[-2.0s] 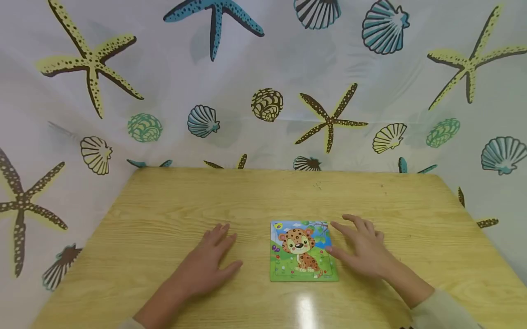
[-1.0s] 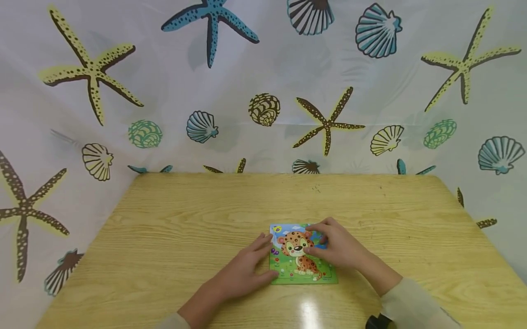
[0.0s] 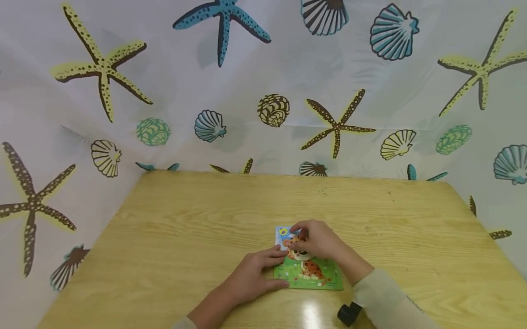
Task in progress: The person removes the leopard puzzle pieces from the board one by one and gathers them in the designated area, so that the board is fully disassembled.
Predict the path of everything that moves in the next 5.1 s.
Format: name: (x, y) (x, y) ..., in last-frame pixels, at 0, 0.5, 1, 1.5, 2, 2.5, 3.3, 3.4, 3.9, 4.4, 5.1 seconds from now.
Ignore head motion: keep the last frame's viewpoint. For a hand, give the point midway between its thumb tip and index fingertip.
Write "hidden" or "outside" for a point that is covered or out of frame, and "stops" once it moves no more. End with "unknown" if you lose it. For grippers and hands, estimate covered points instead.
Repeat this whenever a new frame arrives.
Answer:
puzzle piece with sun and leopard ear: (287, 237) (287, 235) (288, 235) (301, 236) (307, 238) (320, 237) (343, 233) (343, 233) (345, 231) (345, 233) hidden
right hand: (273, 232) (272, 232) (273, 228) (281, 225) (291, 228) (303, 226) (324, 222) (324, 221) (324, 220) (324, 222) (313, 221)

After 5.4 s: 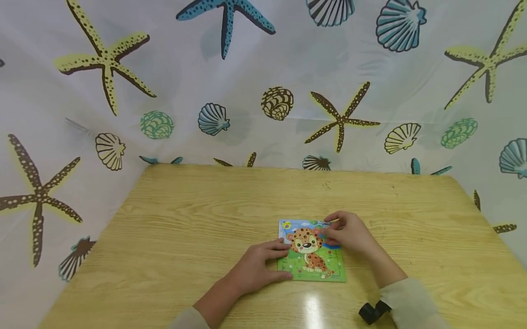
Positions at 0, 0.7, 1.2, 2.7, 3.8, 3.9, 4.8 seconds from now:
puzzle piece with spotted leopard forehead: (307, 233) (306, 232) (305, 232) (322, 230) (361, 223) (364, 222) (372, 230)
right hand: (303, 220) (280, 224) (279, 226) (306, 215) (341, 211) (343, 211) (352, 218)

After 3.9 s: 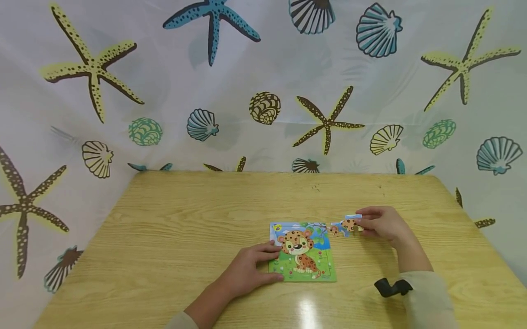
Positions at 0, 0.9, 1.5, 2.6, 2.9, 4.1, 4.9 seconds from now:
puzzle piece with spotted leopard forehead: (352, 222) (360, 230) stops
right hand: (333, 212) (341, 219) (340, 213) (317, 214) (308, 219) (292, 232) (299, 217)

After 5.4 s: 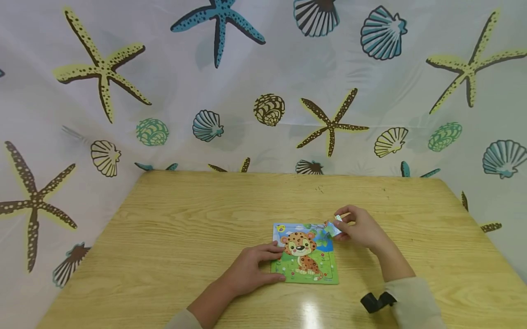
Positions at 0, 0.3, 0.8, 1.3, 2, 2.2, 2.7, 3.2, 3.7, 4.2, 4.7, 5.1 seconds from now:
puzzle piece with blue sky and leaves: (333, 228) (344, 224) (358, 222) (378, 223) (394, 230) stops
right hand: (314, 213) (324, 210) (339, 208) (354, 210) (367, 220) (367, 221) (353, 212) (330, 214) (309, 220) (289, 225) (278, 233) (274, 237)

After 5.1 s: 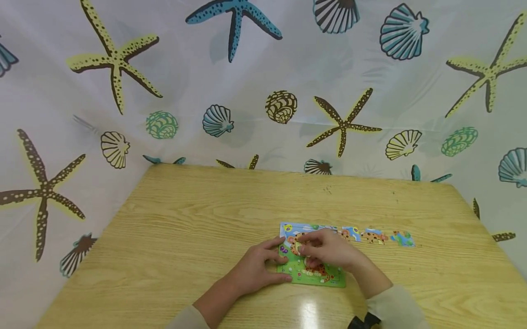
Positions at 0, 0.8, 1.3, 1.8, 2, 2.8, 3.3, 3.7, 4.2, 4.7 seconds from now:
puzzle piece with purple flowers and leopard cheek: (292, 250) (293, 250) (293, 248) (294, 247) (296, 246) (315, 251) (328, 251) (342, 249) (355, 251) (351, 252)
right hand: (281, 236) (282, 234) (281, 234) (281, 233) (284, 234) (299, 239) (310, 239) (324, 237) (333, 240) (331, 240)

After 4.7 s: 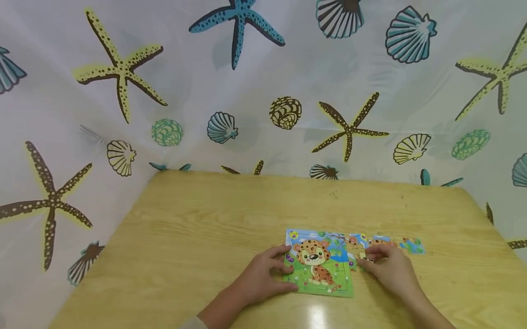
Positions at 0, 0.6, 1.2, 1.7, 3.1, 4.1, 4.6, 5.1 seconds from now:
puzzle piece with leopard chin and chest: (318, 262) (318, 262) (318, 262) (318, 262) (318, 259) (328, 254) (332, 257) (342, 254)
right hand: (338, 247) (337, 250) (313, 247) (301, 242) (297, 246) (303, 243) (312, 244) (322, 240)

